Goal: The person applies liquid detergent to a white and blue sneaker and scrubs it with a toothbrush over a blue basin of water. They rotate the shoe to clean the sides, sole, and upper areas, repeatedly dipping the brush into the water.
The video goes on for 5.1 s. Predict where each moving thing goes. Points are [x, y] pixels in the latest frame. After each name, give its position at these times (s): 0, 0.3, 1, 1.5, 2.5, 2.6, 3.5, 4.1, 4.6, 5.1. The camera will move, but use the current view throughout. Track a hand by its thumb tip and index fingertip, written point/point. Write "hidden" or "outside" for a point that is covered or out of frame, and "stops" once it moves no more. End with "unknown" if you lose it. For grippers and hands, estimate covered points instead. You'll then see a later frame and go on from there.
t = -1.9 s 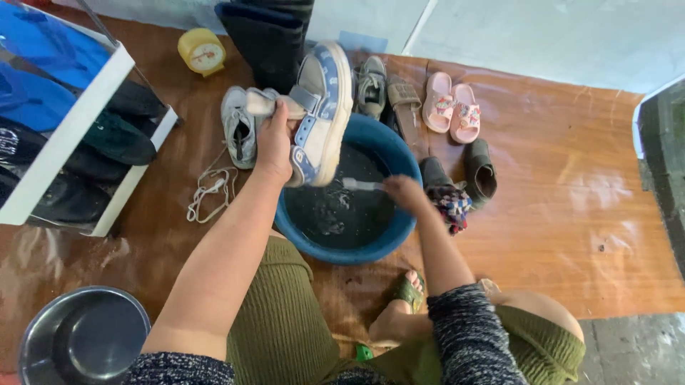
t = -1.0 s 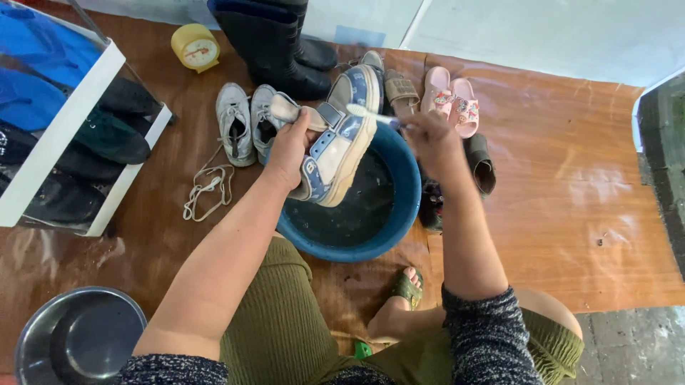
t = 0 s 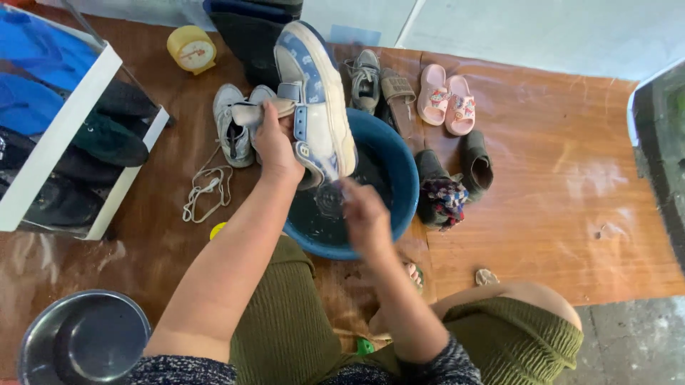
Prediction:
white and blue sneaker: [316, 107] [327, 101] [299, 100] [299, 86] [304, 95] [303, 95] [291, 93] [286, 91] [290, 93] [300, 95]
white and purple toothbrush: [335, 182] [355, 171] [341, 217] [308, 175] [343, 172] [344, 175] [345, 189] [323, 177] [318, 182] [340, 165]
left hand: [275, 87]/[284, 98] [287, 87]/[297, 92] [290, 90]/[272, 89] [293, 75]/[273, 76] [301, 95]/[281, 94] [291, 98]/[280, 93] [283, 92]/[268, 93] [275, 89]/[266, 91] [273, 94]/[273, 90] [291, 97]/[280, 97]
right hand: [347, 200]/[338, 181] [355, 204]/[356, 182] [338, 222]/[341, 215] [311, 200]/[313, 173] [333, 198]/[344, 177] [334, 201]/[345, 180] [337, 205]/[346, 193] [319, 201]/[320, 183] [309, 205]/[302, 194] [334, 188]/[327, 178]

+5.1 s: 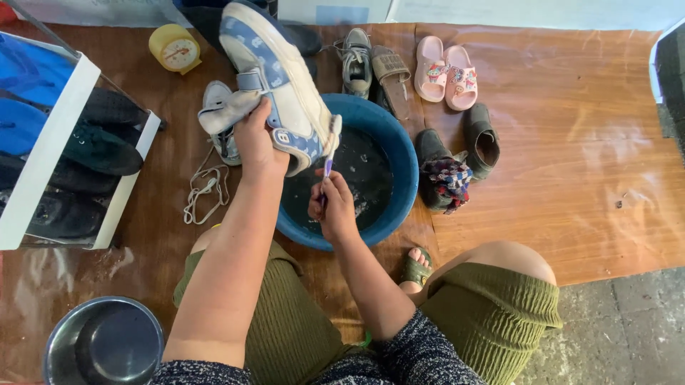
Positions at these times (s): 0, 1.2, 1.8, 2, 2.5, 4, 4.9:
white and blue sneaker: [277, 88] [253, 83] [266, 91] [268, 92] [282, 110] [320, 148] [298, 149]
white and purple toothbrush: [330, 156] [310, 164] [316, 164] [325, 165] [341, 203] [376, 116] [363, 170]
left hand: [267, 92]/[259, 92] [242, 86]/[233, 92] [254, 91]/[246, 96] [257, 90]/[247, 98] [278, 106]/[260, 111] [318, 117]/[293, 151] [300, 128]/[264, 115]
right hand: [326, 180]/[318, 171] [317, 187]/[304, 184] [317, 185]/[305, 187] [325, 187]/[313, 190] [338, 213]/[335, 211] [397, 128]/[392, 127] [373, 181]/[374, 177]

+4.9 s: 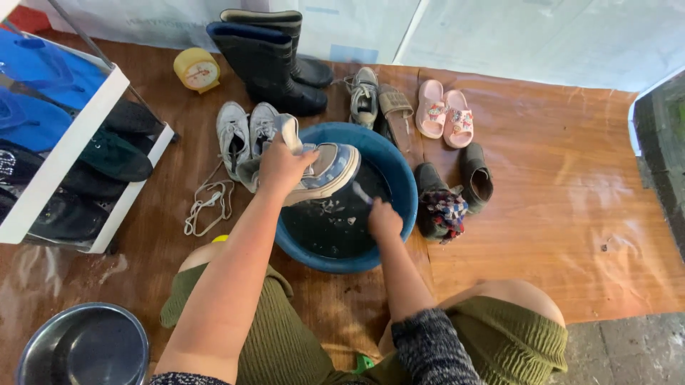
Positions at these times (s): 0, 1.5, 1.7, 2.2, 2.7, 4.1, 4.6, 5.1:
white and blue sneaker: [310, 171] [325, 175] [328, 182] [323, 186] [327, 188] [321, 182] [328, 187] [310, 186]
white and purple toothbrush: [365, 197] [379, 185] [400, 172] [395, 177] [397, 175] [399, 176] [381, 190] [361, 193]
left hand: [315, 151]/[281, 137] [329, 163]/[311, 144] [327, 164]/[315, 145] [321, 163]/[301, 144] [328, 162]/[308, 144] [334, 153]/[309, 135] [338, 159]/[321, 138] [319, 160]/[306, 138]
right hand: [374, 208]/[374, 204] [399, 191]/[395, 188] [418, 184]/[415, 180] [409, 188]/[409, 183] [412, 185]/[412, 178] [426, 197]/[416, 183] [406, 204]/[394, 192] [379, 206]/[371, 196]

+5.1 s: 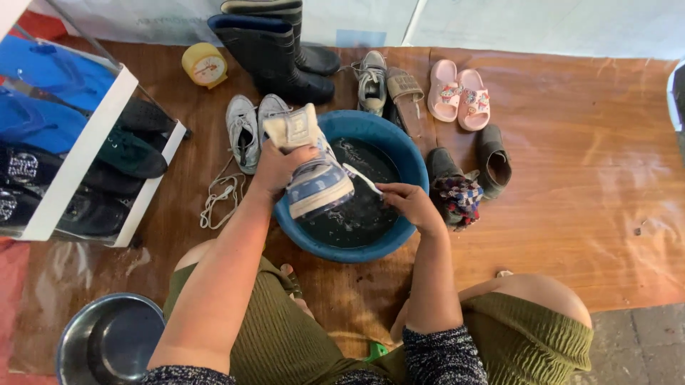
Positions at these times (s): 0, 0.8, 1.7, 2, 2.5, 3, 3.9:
white and blue sneaker: [312, 176] [303, 160] [299, 144] [301, 144] [298, 146] [301, 171] [370, 135]
white and purple toothbrush: [367, 182] [371, 164] [351, 165] [354, 153] [369, 166] [356, 215] [420, 157]
left hand: [320, 149]/[308, 128] [300, 129]/[289, 115] [279, 109]/[280, 103] [269, 110]/[276, 111] [270, 111]/[279, 111] [262, 111]/[272, 112] [306, 123]/[301, 104]
right hand: [386, 194]/[378, 184] [388, 186]/[380, 171] [354, 191]/[350, 178] [358, 186]/[359, 164] [365, 182]/[362, 173] [380, 180]/[333, 197] [411, 169]/[377, 172]

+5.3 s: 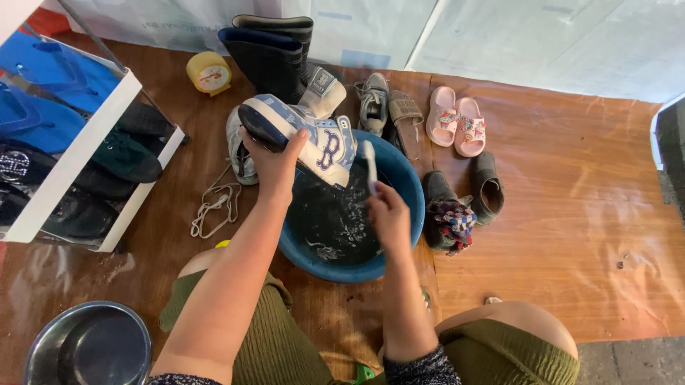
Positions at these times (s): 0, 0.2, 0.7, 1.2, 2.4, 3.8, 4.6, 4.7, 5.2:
white and purple toothbrush: [371, 173] [324, 183] [346, 186] [358, 174] [360, 169] [364, 177] [364, 177] [362, 180] [368, 176]
left hand: [304, 131]/[243, 128] [308, 134]/[252, 132] [311, 141]/[251, 126] [330, 154]/[263, 112] [312, 139]/[244, 107] [311, 145]/[250, 124] [317, 149]/[260, 124] [314, 148]/[257, 122] [310, 146]/[252, 118]
right hand: [374, 201]/[375, 183] [331, 212]/[330, 182] [345, 211]/[352, 179] [356, 205]/[362, 180] [357, 207]/[364, 180] [373, 204]/[371, 178] [373, 202]/[369, 176] [374, 204]/[367, 179] [380, 200]/[375, 175]

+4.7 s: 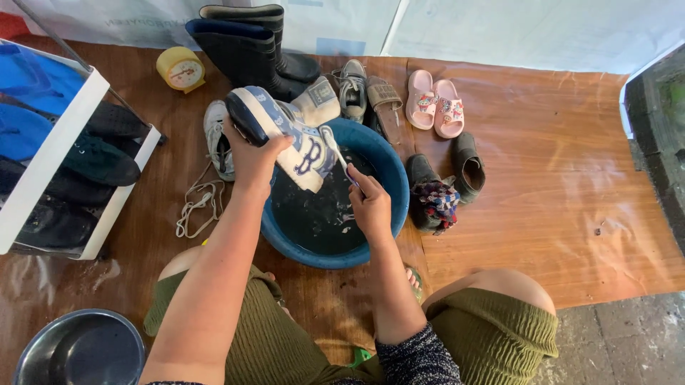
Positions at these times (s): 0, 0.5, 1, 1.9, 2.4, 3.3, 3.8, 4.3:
white and blue sneaker: [286, 137] [283, 134] [279, 135] [263, 128] [265, 130] [284, 131] [261, 126] [262, 134]
white and purple toothbrush: [345, 166] [350, 161] [344, 168] [339, 173] [329, 173] [313, 167] [341, 209] [335, 179]
left hand: [292, 135]/[232, 113] [288, 135]/[227, 110] [288, 134]/[225, 115] [249, 118]/[203, 118] [264, 120]/[208, 119] [284, 126]/[224, 116] [255, 117]/[198, 113] [270, 126]/[206, 119]
right hand: [358, 189]/[349, 164] [363, 184]/[357, 160] [361, 190]/[352, 167] [337, 198]/[340, 180] [330, 201]/[331, 181] [318, 197]/[320, 175] [349, 228]/[348, 215] [359, 196]/[347, 185]

